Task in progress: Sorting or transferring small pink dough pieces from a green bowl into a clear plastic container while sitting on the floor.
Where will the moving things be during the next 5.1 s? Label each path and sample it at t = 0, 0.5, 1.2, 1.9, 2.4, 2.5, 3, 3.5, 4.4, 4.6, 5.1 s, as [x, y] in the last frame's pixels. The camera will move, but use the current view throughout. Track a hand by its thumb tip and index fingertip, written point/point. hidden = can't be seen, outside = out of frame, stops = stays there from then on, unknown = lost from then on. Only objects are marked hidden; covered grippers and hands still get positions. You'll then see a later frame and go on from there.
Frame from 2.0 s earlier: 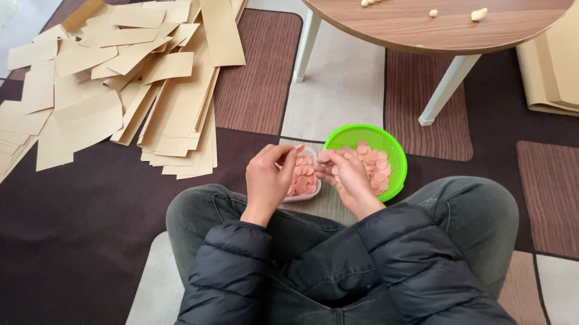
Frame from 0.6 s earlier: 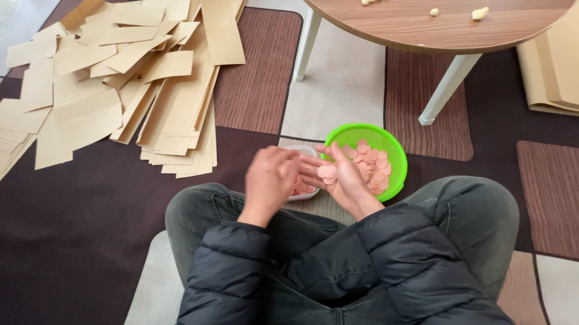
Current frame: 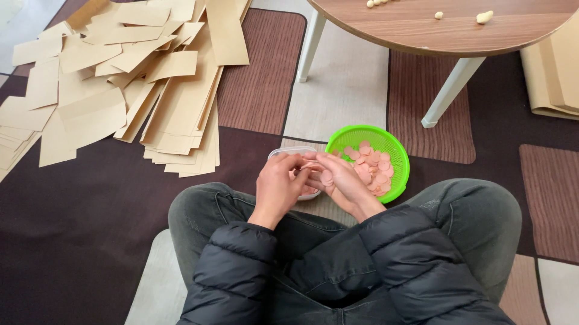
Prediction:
handful of pink dough discs: [327, 178] [324, 176] [324, 170] [343, 165] [328, 176] [327, 177] [310, 166] [321, 155] [310, 165] [318, 160] [310, 165]
left hand: [308, 174]/[304, 170] [302, 165]/[300, 162] [301, 162]/[302, 156] [293, 156]/[297, 150] [330, 178]/[327, 165] [330, 178]/[326, 170] [308, 164]/[308, 157] [290, 166]/[290, 146] [296, 162]/[298, 159] [289, 153]/[292, 149] [304, 169]/[306, 161]
right hand: [319, 154]/[306, 153] [313, 161]/[310, 159] [321, 157]/[318, 155] [353, 141]/[338, 149] [351, 138]/[326, 141] [350, 136]/[325, 139] [313, 161]/[309, 163] [327, 153]/[325, 154] [313, 166]/[311, 160] [323, 157]/[322, 154] [313, 165]/[310, 163]

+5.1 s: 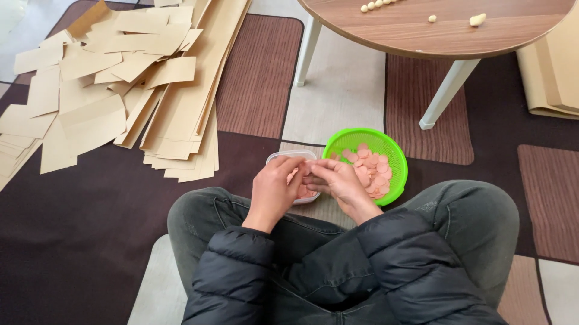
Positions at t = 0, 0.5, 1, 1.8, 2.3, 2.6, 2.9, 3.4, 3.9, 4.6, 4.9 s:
handful of pink dough discs: hidden hidden hidden hidden hidden hidden [355, 166] [353, 168] [358, 151] [325, 170] [326, 172]
left hand: [302, 172]/[304, 164] [289, 159]/[288, 159] [294, 165]/[292, 159] [282, 161]/[280, 158] [275, 143]/[274, 142] [287, 150]/[282, 154] [300, 149]/[288, 159] [300, 156]/[292, 162] [299, 158]/[294, 161] [312, 172]/[311, 162] [319, 180]/[317, 170]
right hand: [312, 168]/[309, 166] [321, 160]/[317, 160] [318, 164]/[312, 162] [334, 155]/[328, 154] [358, 128]/[357, 125] [359, 164]/[363, 153] [349, 187]/[353, 153] [353, 170]/[354, 164] [359, 146]/[359, 150] [331, 151]/[321, 154] [328, 155]/[321, 157]

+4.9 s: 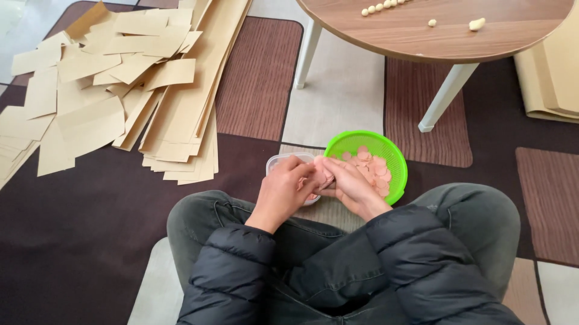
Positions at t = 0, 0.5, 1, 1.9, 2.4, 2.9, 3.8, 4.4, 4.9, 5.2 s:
left hand: [316, 182]/[314, 172] [313, 176]/[309, 175] [297, 170]/[300, 166] [294, 162]/[295, 161] [310, 178]/[312, 170] [313, 179]/[310, 180] [301, 172]/[300, 164] [306, 180]/[304, 178] [276, 164]/[278, 160] [310, 179]/[312, 173]
right hand: [325, 157]/[318, 159] [323, 154]/[315, 158] [325, 155]/[316, 157] [322, 163]/[319, 160] [319, 166]/[316, 163] [312, 171]/[313, 164] [319, 159]/[312, 161] [310, 173]/[310, 164] [323, 163]/[318, 158] [314, 165]/[312, 159]

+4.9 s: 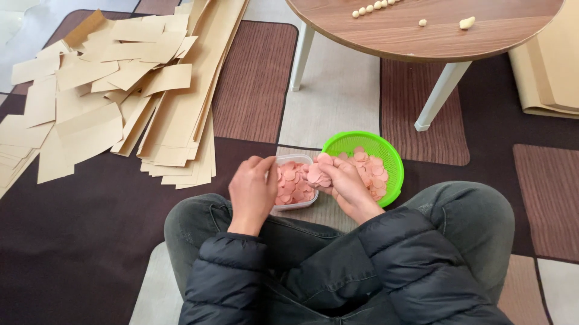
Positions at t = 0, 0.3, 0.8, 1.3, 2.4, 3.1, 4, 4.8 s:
handful of pink dough discs: [318, 174] [318, 175] [316, 176] [315, 178] [318, 177] [314, 184] [310, 183] [316, 176]
left hand: [274, 167]/[276, 163] [308, 181]/[309, 176] [299, 175]/[299, 172] [299, 175]/[299, 169] [292, 173]/[294, 168] [294, 169]/[293, 167] [295, 179]/[296, 174] [286, 186]/[286, 189]
right hand: [322, 165]/[317, 159] [313, 167]/[310, 161] [316, 165]/[314, 162] [319, 161]/[312, 162] [315, 163]/[311, 159] [306, 173]/[304, 170] [305, 175]/[304, 169] [318, 166]/[316, 161]

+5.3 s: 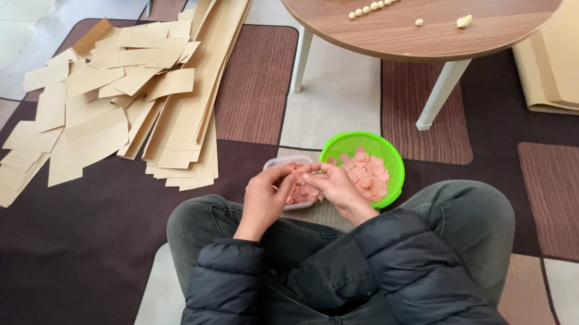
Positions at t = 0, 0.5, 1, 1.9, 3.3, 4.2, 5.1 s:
handful of pink dough discs: [312, 184] [311, 183] [313, 181] [312, 185] [317, 177] [319, 175] [307, 174]
right hand: [306, 176]/[306, 171] [305, 172]/[302, 168] [312, 167]/[306, 165] [307, 173]/[302, 170] [320, 165]/[312, 168] [327, 156]/[316, 155] [314, 170]/[311, 155]

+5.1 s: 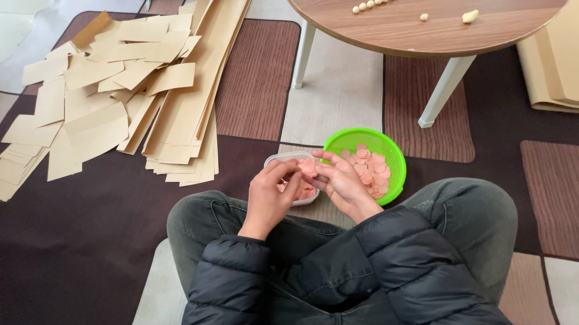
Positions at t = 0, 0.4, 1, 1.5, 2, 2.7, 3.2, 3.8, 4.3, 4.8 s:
handful of pink dough discs: [309, 171] [305, 176] [310, 178] [310, 183] [309, 184] [328, 180] [320, 202] [335, 196] [337, 189] [334, 193]
left hand: [301, 175]/[302, 172] [296, 174]/[297, 172] [285, 169]/[286, 165] [302, 177]/[303, 166] [302, 175]/[298, 168] [278, 167]/[280, 163] [312, 196]/[309, 192] [308, 201]/[313, 188] [320, 205]/[319, 203] [313, 188]/[310, 175]
right hand: [316, 167]/[313, 151] [309, 167]/[306, 157] [309, 168]/[306, 164] [308, 169]/[305, 168] [307, 167]/[306, 171] [331, 169]/[329, 174] [321, 186]/[321, 187] [344, 195]/[346, 179] [344, 187]/[338, 175] [336, 189]/[338, 175]

